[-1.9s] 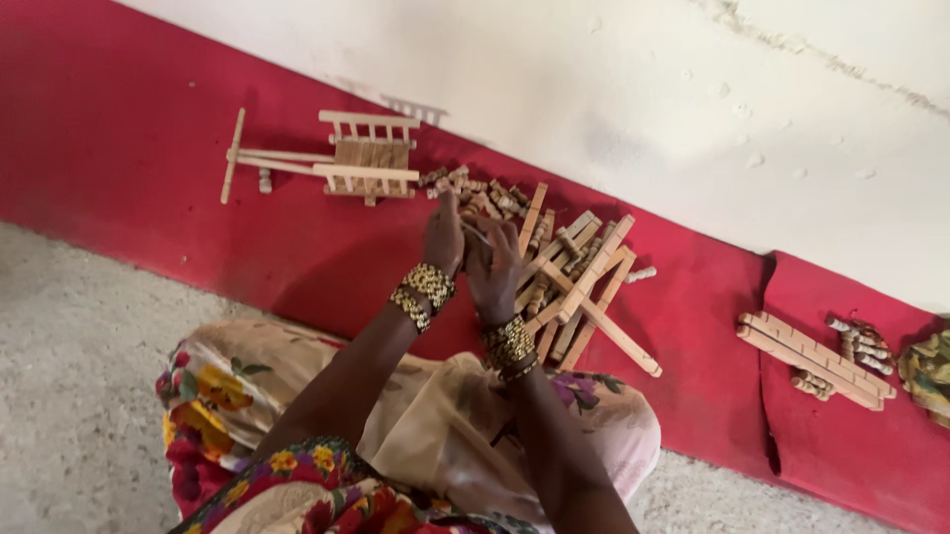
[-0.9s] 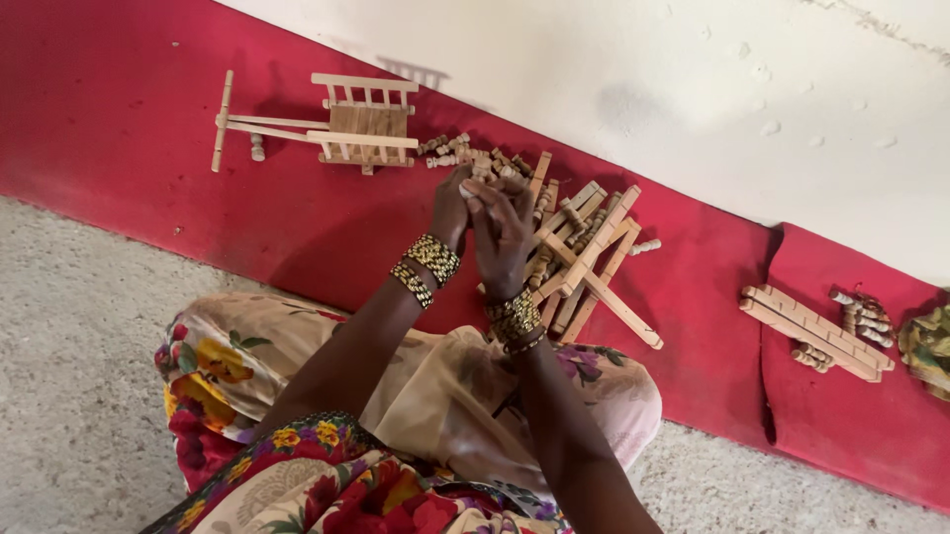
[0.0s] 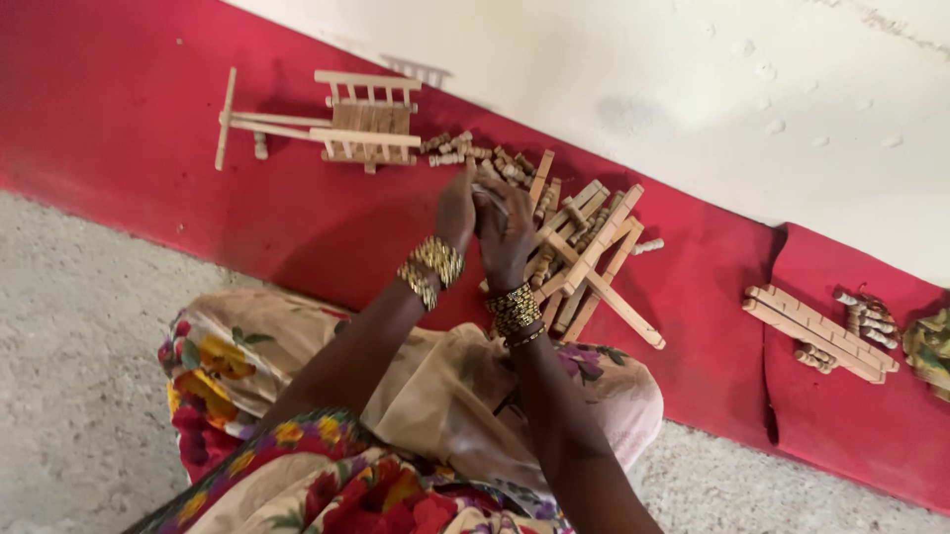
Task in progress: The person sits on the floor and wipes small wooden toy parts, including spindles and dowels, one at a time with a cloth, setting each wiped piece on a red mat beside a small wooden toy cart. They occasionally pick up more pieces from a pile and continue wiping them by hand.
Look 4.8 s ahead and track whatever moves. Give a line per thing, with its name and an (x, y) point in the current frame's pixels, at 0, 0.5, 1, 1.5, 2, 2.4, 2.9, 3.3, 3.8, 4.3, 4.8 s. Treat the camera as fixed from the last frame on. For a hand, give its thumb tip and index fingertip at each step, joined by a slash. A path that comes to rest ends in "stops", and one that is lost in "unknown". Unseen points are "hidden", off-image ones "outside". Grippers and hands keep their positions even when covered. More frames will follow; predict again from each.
small white cloth: (487, 199) (572, 202) (511, 186) (491, 189) (453, 224) (464, 209) (453, 175) (468, 167) (466, 186) (460, 203) (475, 201)
turned wooden spindle: hidden hidden hidden (487, 175) (437, 187) (437, 192) (447, 193) (445, 193) (451, 199) (457, 189) (471, 186)
left hand: (469, 164)/(488, 181) (499, 198)/(499, 216) (454, 190)/(466, 201) (431, 184)/(445, 194) (433, 162)/(445, 166) (437, 169)/(455, 176) (435, 156)/(460, 169) (431, 146)/(457, 169) (445, 162)/(464, 166) (422, 151)/(483, 183) (450, 148)/(478, 181)
right hand: (488, 201)/(485, 187) (567, 194)/(571, 191) (502, 174)/(509, 163) (485, 184)/(496, 171) (440, 205)/(436, 211) (474, 190)/(464, 187) (459, 171)/(458, 159) (471, 172)/(470, 154) (475, 191)/(468, 174) (461, 202)/(456, 188) (485, 203)/(473, 191)

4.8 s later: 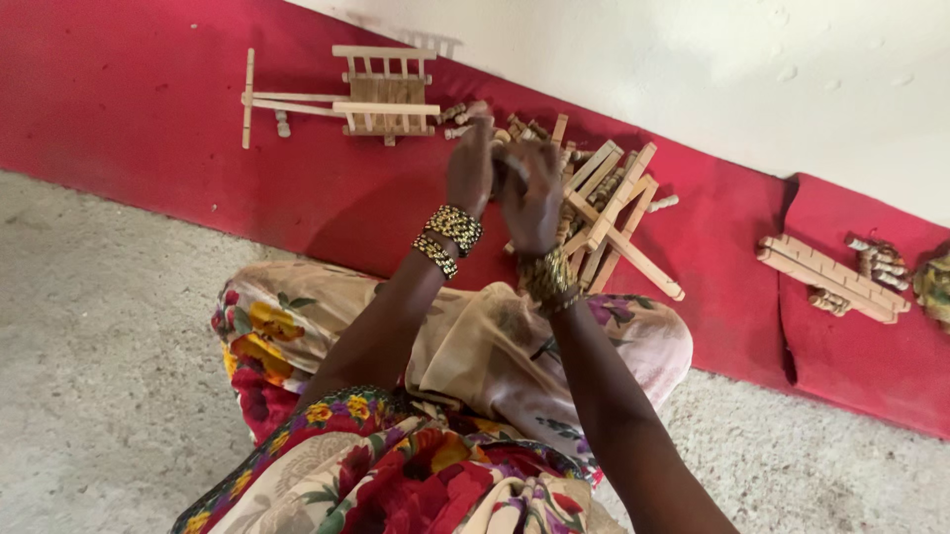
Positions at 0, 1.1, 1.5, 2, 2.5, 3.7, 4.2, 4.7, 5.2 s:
small white cloth: (505, 157) (524, 141) (542, 130) (529, 165) (636, 170) (465, 156) (485, 143) (506, 131) (482, 148)
turned wooden spindle: (499, 144) (510, 155) (519, 152) (514, 156) hidden hidden hidden hidden hidden
turned wooden spindle: (486, 130) (486, 130) (486, 130) (486, 130) (486, 130) (465, 144) (468, 156) (491, 157) (479, 120)
left hand: (480, 105)/(503, 140) (503, 131)/(518, 154) (505, 140)/(521, 157) (502, 136)/(512, 160) (484, 154)/(495, 167) (449, 132)/(466, 144) (471, 123)/(486, 132) (482, 124)/(503, 130) (473, 113)/(490, 116)
right hand: (514, 159)/(503, 148) (530, 141)/(531, 132) (547, 127)/(547, 118) (518, 155)/(522, 139) (630, 155)/(644, 147) (455, 145)/(450, 141) (481, 141)/(481, 137) (499, 128)/(504, 127) (481, 140)/(484, 124)

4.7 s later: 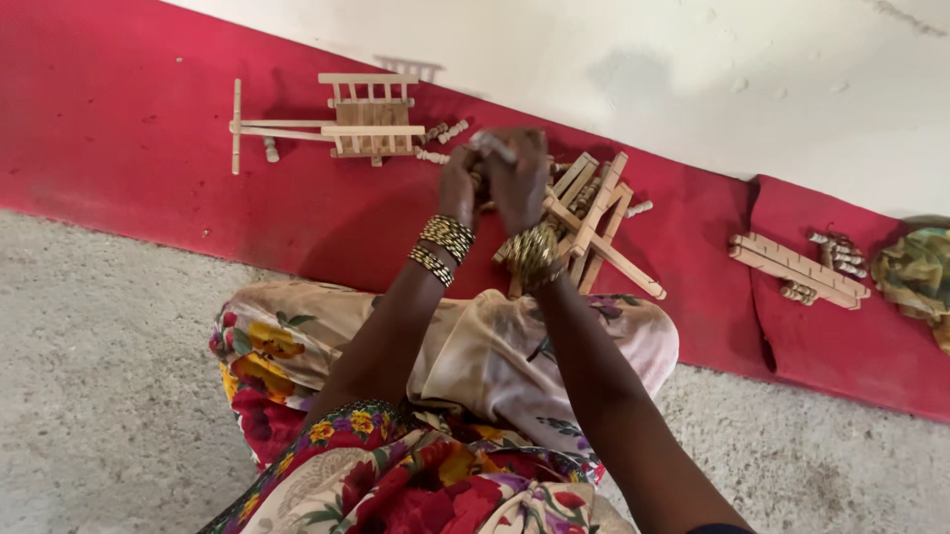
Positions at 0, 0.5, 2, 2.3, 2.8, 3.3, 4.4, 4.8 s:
small white cloth: (491, 145) (470, 162) (489, 141) (485, 136) (498, 150) (496, 141) (486, 152) (569, 164)
turned wooden spindle: (478, 171) (463, 137) (468, 154) (470, 144) (473, 134) (480, 131) (471, 155) (575, 192)
left hand: (468, 140)/(488, 145) (460, 130)/(476, 133) (461, 127)/(483, 127) (449, 116)/(483, 130) (462, 123)/(475, 146) (462, 128)/(476, 142) (465, 127)/(488, 147) (480, 159)/(487, 174)
right hand: (484, 143)/(489, 142) (468, 154)/(471, 140) (485, 140)/(484, 132) (482, 138)/(479, 128) (494, 128)/(491, 116) (493, 134)/(493, 128) (490, 138)/(490, 121) (559, 157)/(564, 151)

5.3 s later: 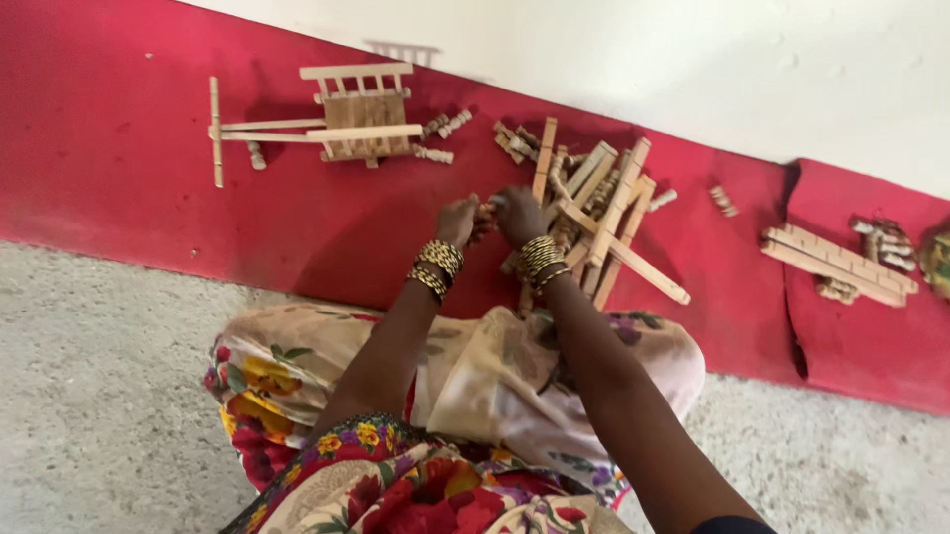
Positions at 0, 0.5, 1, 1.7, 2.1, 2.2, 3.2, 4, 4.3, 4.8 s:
small white cloth: (499, 202) (472, 192) (506, 155) (495, 160) (477, 167) (484, 154) (475, 169) (471, 143) (490, 137) (487, 149)
turned wooden spindle: (487, 209) (457, 189) (464, 176) (474, 238) (455, 228) (462, 223) (457, 184) (467, 170) (461, 201) (468, 164)
left hand: (479, 181)/(491, 200) (446, 165)/(468, 194) (448, 128)/(485, 141) (467, 144)/(488, 145) (447, 140)/(481, 147) (446, 135)/(477, 138) (446, 122)/(484, 110) (445, 126)/(484, 129) (449, 134)/(488, 154) (460, 124)/(491, 132)
right hand: (490, 194)/(489, 189) (474, 189)/(461, 176) (493, 152)/(511, 119) (498, 154)/(489, 153) (488, 160)/(483, 157) (496, 157)/(485, 145) (486, 161)/(479, 157) (468, 157)/(463, 149) (495, 139)/(495, 128) (474, 146)/(492, 138)

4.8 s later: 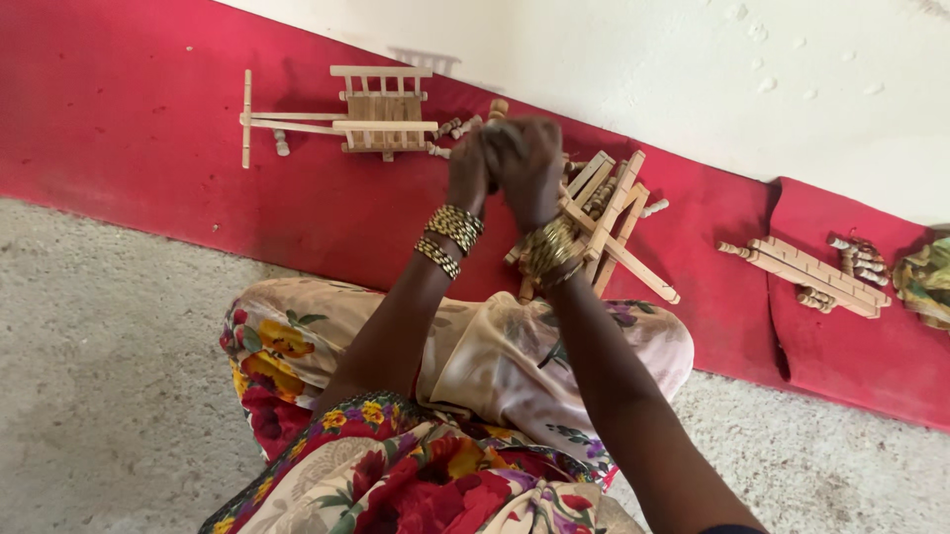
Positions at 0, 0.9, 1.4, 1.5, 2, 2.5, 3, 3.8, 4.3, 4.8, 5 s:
small white cloth: (502, 133) (501, 129) (524, 134) (528, 142) (548, 172) (558, 169) (449, 151) (491, 140) (493, 141) (476, 163) (506, 147)
turned wooden spindle: (497, 114) (485, 153) (509, 132) (512, 130) (530, 181) hidden hidden hidden hidden hidden hidden
pale turned wooden spindle: (439, 151) (439, 151) (439, 151) (439, 151) (439, 151) (439, 151) (435, 141) (458, 151) (478, 160) (479, 132) (495, 154)
left hand: (478, 113)/(505, 123) (477, 129)/(492, 156) (499, 129)/(507, 151) (505, 138)/(506, 159) (535, 171)/(544, 169) (552, 166)/(557, 159) (435, 145)/(450, 143) (473, 129)/(496, 142) (468, 134)/(491, 133) (465, 122)/(497, 117) (478, 131)/(506, 140)
right hand: (491, 130)/(507, 123) (499, 126)/(509, 100) (523, 134)/(524, 118) (529, 122)/(517, 125) (532, 172)/(537, 173) (549, 163)/(554, 161) (439, 148)/(441, 133) (511, 137)/(517, 112) (501, 159)/(506, 133) (485, 172)/(482, 154) (502, 136)/(508, 126)

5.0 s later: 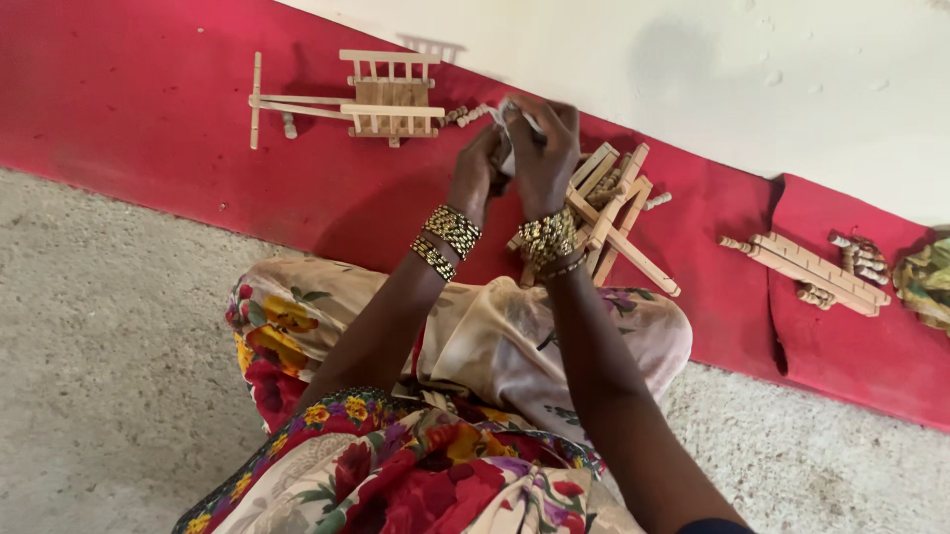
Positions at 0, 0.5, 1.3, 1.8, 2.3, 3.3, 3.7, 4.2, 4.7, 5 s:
small white cloth: (512, 131) (509, 136) (525, 113) (511, 113) (497, 126) (501, 130) (509, 114) (494, 124) (515, 102) (483, 146)
pale turned wooden spindle: (500, 136) (482, 120) (497, 99) (491, 144) (478, 128) (487, 143) (488, 146) (488, 150) (501, 138) (487, 123)
left hand: (485, 114)/(511, 124) (464, 103)/(495, 125) (496, 105)/(511, 123) (482, 115)/(505, 129) (461, 111)/(490, 127) (480, 118)/(504, 114) (491, 123)/(506, 127) (470, 101)/(498, 112) (489, 117)/(518, 125) (467, 124)/(493, 119)
right hand: (508, 120)/(514, 109) (504, 129)/(494, 117) (523, 107)/(526, 91) (503, 117)/(510, 99) (508, 131)/(510, 116) (509, 127)/(510, 105) (516, 114)/(523, 101) (499, 119)/(503, 106) (523, 99)/(523, 90) (488, 147)/(482, 141)

